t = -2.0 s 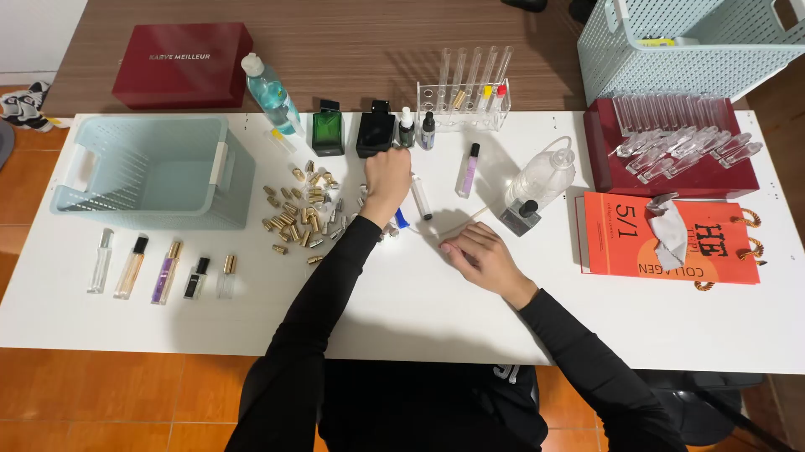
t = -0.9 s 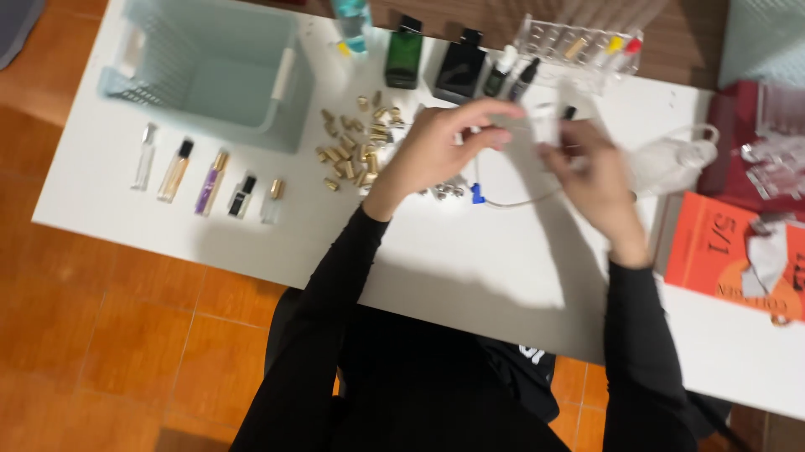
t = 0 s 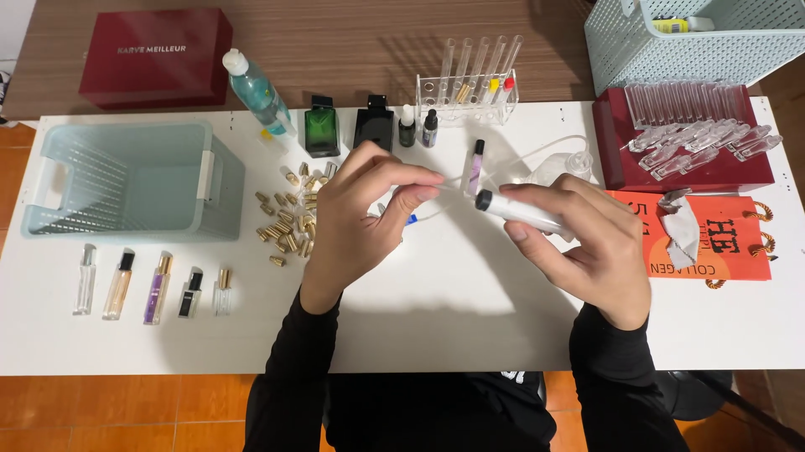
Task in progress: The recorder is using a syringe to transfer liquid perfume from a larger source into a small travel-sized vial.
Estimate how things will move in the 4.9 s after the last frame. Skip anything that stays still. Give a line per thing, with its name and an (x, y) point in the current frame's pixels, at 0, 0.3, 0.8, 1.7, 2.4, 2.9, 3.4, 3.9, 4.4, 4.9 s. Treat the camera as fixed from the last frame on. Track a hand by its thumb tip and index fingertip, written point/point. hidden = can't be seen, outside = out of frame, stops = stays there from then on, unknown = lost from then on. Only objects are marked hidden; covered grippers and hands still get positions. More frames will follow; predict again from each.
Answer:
clear plastic syringe: (523, 213) (515, 217) (485, 217) (506, 228) (498, 226) (494, 232) (535, 235) (586, 267) (599, 287) (610, 291)
clear tube with blue clamp: (411, 218) (416, 224) (402, 183) (424, 238) (437, 209) (440, 209) (422, 210) (452, 246) (470, 246) (469, 234)
left hand: (434, 190)/(434, 179) (439, 193)/(439, 183) (421, 194)/(439, 205) (425, 199)/(433, 198) (409, 193)/(425, 198) (413, 190)/(426, 198) (440, 204)/(439, 188) (461, 239)/(460, 253) (469, 250)/(467, 257) (465, 243)/(482, 225)
right hand: (509, 224)/(515, 190) (500, 228)/(508, 195) (471, 230)/(473, 196) (486, 239)/(496, 210) (478, 237)/(486, 207) (475, 239)/(488, 210) (517, 239)/(534, 209) (575, 268)/(589, 249) (592, 284)/(603, 270) (605, 292)/(611, 277)

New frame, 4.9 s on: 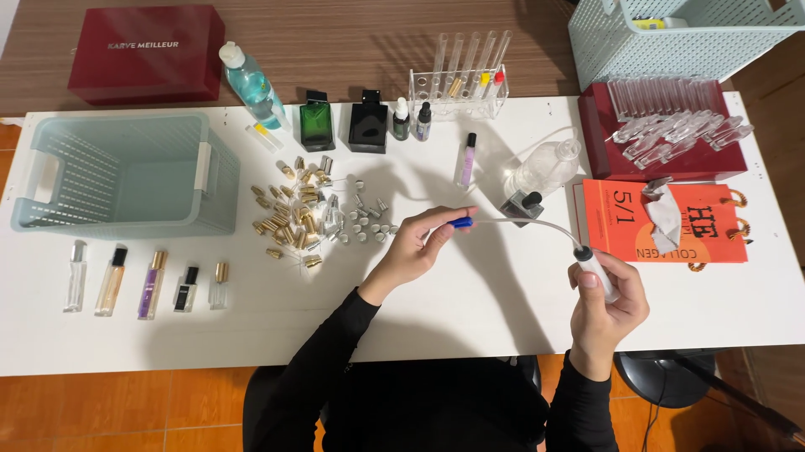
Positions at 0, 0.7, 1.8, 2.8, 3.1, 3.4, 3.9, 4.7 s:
clear plastic syringe: (595, 272) (477, 242) (466, 237) (464, 249) (465, 251) stops
clear tube with blue clamp: (460, 222) (417, 202) (438, 169) (434, 178) (434, 179) (436, 180) (436, 179) (430, 187)
left hand: (457, 228)/(473, 211) (462, 225)/(497, 230) (433, 178)/(459, 202) (431, 196)/(459, 216) (432, 196)/(459, 215) (432, 198)/(461, 217) (432, 203)/(466, 213) (434, 206)/(471, 209)
right hand: (589, 270)/(595, 256) (499, 266)/(515, 248) (478, 274)/(480, 277) (484, 302)/(486, 305) (485, 304)/(488, 308) (487, 305)/(491, 308) (485, 309)/(494, 313) (495, 309)/(501, 316)

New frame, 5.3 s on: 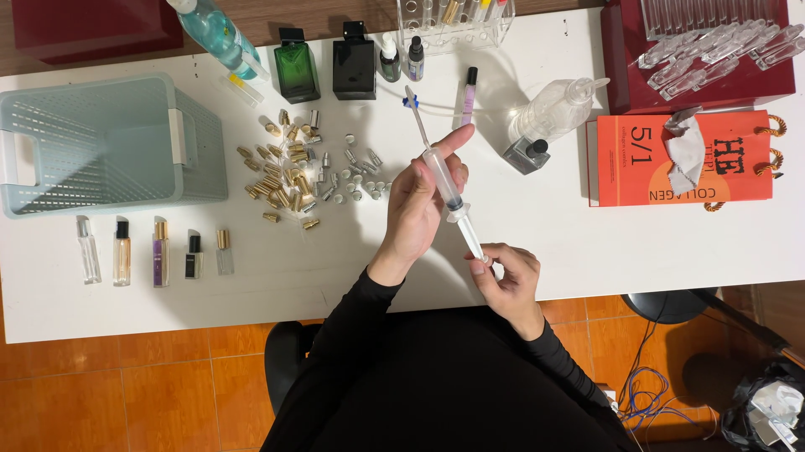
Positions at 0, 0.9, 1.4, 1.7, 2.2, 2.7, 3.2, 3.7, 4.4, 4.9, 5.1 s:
clear plastic syringe: (457, 210) (524, 218) (654, 83) (601, 72) (605, 88) (609, 87) (623, 111) (553, 135) (524, 172) (520, 172) (514, 167)
clear tube with blue clamp: (410, 102) (430, 146) (510, 212) (484, 218) (472, 221) (481, 224) (489, 226) (474, 190) (466, 174) stops
left hand: (416, 164)/(467, 134) (465, 178)/(491, 160) (461, 177)/(466, 137) (470, 168)/(492, 158) (486, 162)/(500, 172) (490, 162)/(501, 178) (502, 168)/(500, 201) (386, 80)/(408, 112) (453, 166)/(467, 148) (464, 171)/(472, 162) (470, 181)/(476, 170)
right hand: (472, 258)/(473, 255) (521, 241)/(539, 194) (708, 74)/(651, 20) (642, 55)/(596, 39) (719, 78)/(613, 67) (735, 82)/(616, 128) (721, 72)/(642, 118) (524, 144)/(509, 121) (476, 196)/(471, 183) (480, 190)/(475, 185) (480, 183)/(476, 186)

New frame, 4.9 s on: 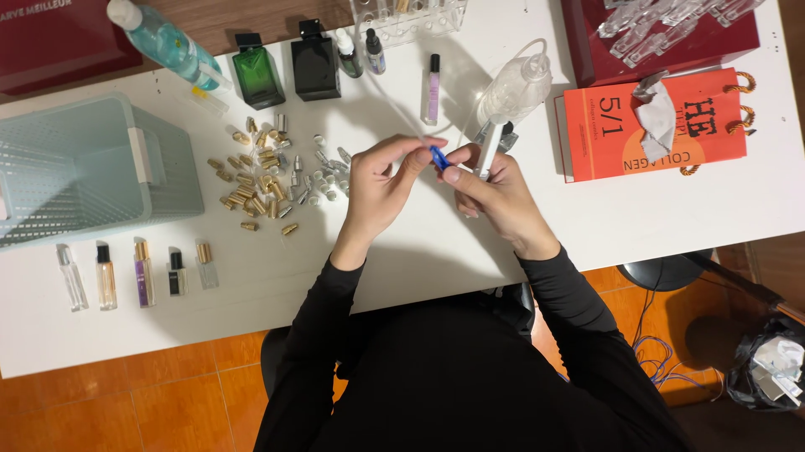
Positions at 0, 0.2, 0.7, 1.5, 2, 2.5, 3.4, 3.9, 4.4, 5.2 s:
clear plastic syringe: (489, 148) (484, 144) (657, 35) outside outside outside outside (456, 163) (490, 149) (511, 144)
clear tube with blue clamp: (439, 158) (437, 155) (426, 173) (433, 175) (422, 184) (419, 186) (417, 187) (415, 201) stops
small uncapped clear glass vial: hidden hidden hidden hidden hidden hidden outside (423, 162) (401, 157) (427, 172)
left hand: (431, 153)/(438, 143) (439, 162)/(444, 151) (419, 158)/(432, 149) (436, 163)/(437, 146) (439, 165)/(437, 140) (441, 176)/(435, 157) (439, 174)/(437, 155) (428, 184)/(413, 144) (405, 168)/(392, 150) (428, 183)/(424, 166)
right hand: (451, 171)/(447, 167) (451, 164)/(449, 168) outside/(678, 8) outside/(663, 2) outside/(717, 3) outside (765, 10)/outside (438, 176)/(438, 143) (523, 166)/(475, 166) (592, 108)/(531, 164)

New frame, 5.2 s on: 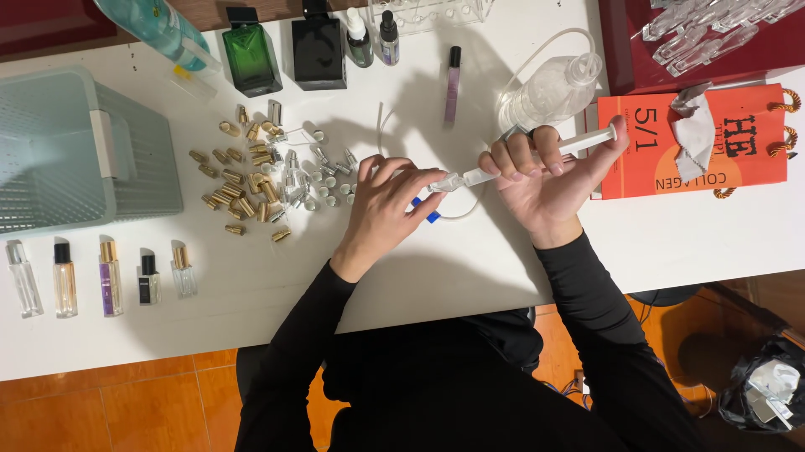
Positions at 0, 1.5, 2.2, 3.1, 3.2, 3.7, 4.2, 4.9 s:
clear plastic syringe: (538, 157) (514, 146) (516, 160) (463, 174) (461, 174) (456, 184) (461, 187) (503, 174)
clear tube with blue clamp: (426, 210) (426, 210) (434, 229) (420, 229) (420, 230) (418, 223) (422, 225) (405, 205)
small uncapped clear glass vial: (445, 183) (421, 154) (435, 161) stops
left hand: (443, 193)/(442, 175) (428, 163)/(418, 144) (392, 141)/(397, 129) (403, 164)/(400, 156) (404, 165)/(401, 159) (389, 171)/(399, 172) (393, 172)/(405, 175) (402, 180)/(409, 153)
right hand: (633, 126)/(559, 181) (540, 136)/(541, 107) (544, 158)/(529, 125) (450, 184)/(452, 162) (450, 184)/(451, 162) (445, 192)/(444, 172) (450, 191)/(450, 175) (491, 175)/(495, 158)

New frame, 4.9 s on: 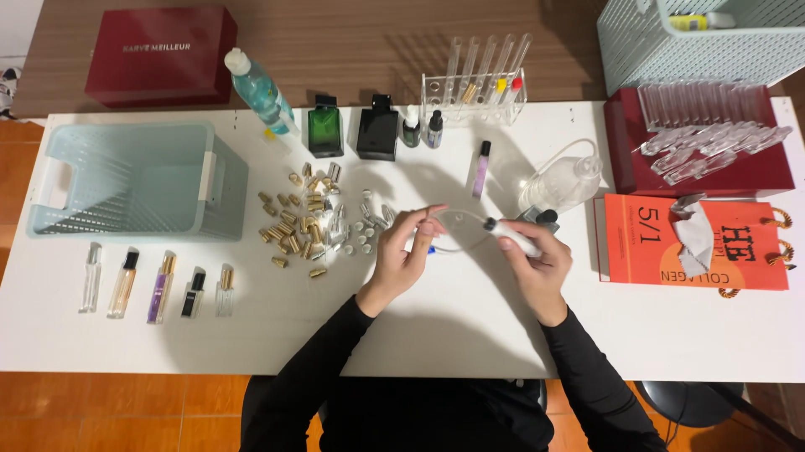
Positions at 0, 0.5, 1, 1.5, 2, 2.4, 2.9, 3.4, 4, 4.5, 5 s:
clear plastic syringe: (513, 237) (563, 237) (572, 235) (554, 263) (565, 254) (491, 231) (516, 290) (561, 232) (530, 265) (482, 250) (476, 254)
clear tube with blue clamp: (431, 249) (457, 236) (458, 233) (439, 231) (463, 251) (403, 248) (422, 226) (432, 155) (440, 211) (424, 199) (422, 188)
left hand: (433, 227)/(440, 207) (458, 241)/(465, 251) (465, 250)/(467, 208) (496, 290)/(496, 250) (562, 407)/(570, 412) (597, 422)/(599, 438) (494, 295)/(526, 249) (552, 222)/(603, 219) (498, 225)/(537, 246) (450, 198)/(481, 221) (442, 196)/(471, 218)
right hand: (503, 237)/(507, 224) (561, 241)/(561, 225) (570, 233)/(570, 220) (562, 261)/(552, 248) (560, 260)/(563, 236) (481, 238)/(482, 212) (511, 300)/(539, 273) (571, 261)/(560, 257) (537, 291)/(540, 295) (496, 291)/(503, 300) (494, 302)/(498, 308)

